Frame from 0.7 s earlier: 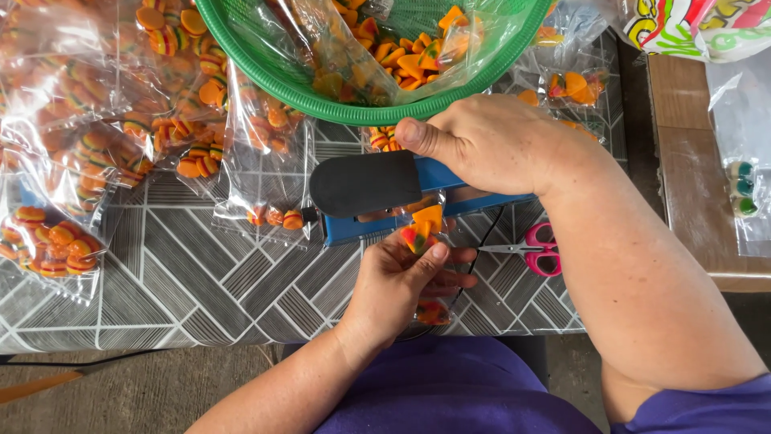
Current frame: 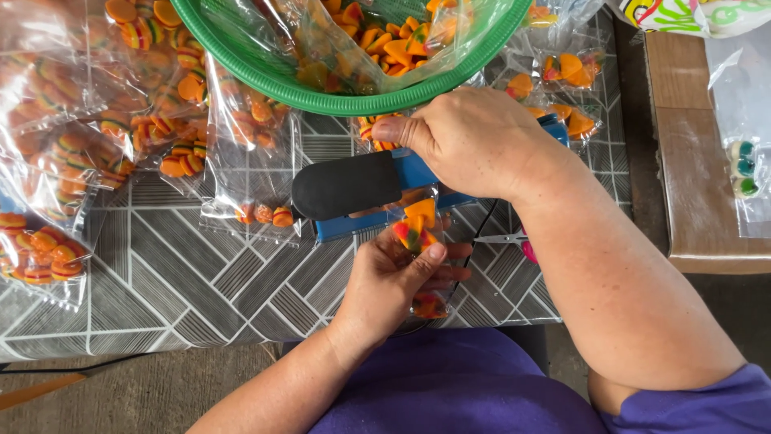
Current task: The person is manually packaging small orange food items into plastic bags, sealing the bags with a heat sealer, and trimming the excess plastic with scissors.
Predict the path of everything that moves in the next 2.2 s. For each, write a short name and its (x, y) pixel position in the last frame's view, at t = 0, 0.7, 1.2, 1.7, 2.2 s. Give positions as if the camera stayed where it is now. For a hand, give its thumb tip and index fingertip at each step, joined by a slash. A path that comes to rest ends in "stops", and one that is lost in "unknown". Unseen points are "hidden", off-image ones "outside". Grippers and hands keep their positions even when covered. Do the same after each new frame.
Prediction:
blue heat sealer with black handle: (416, 178) (416, 178) (419, 179) (422, 174) (432, 162)
left hand: (442, 247)/(449, 226) (442, 247)/(448, 232) (443, 251)/(448, 230) (449, 264)/(441, 235) (435, 267)/(432, 237)
right hand: (378, 124)/(404, 160) (384, 123)/(422, 159) (386, 125)/(404, 147) (394, 119)/(431, 161) (572, 206)/(572, 194)

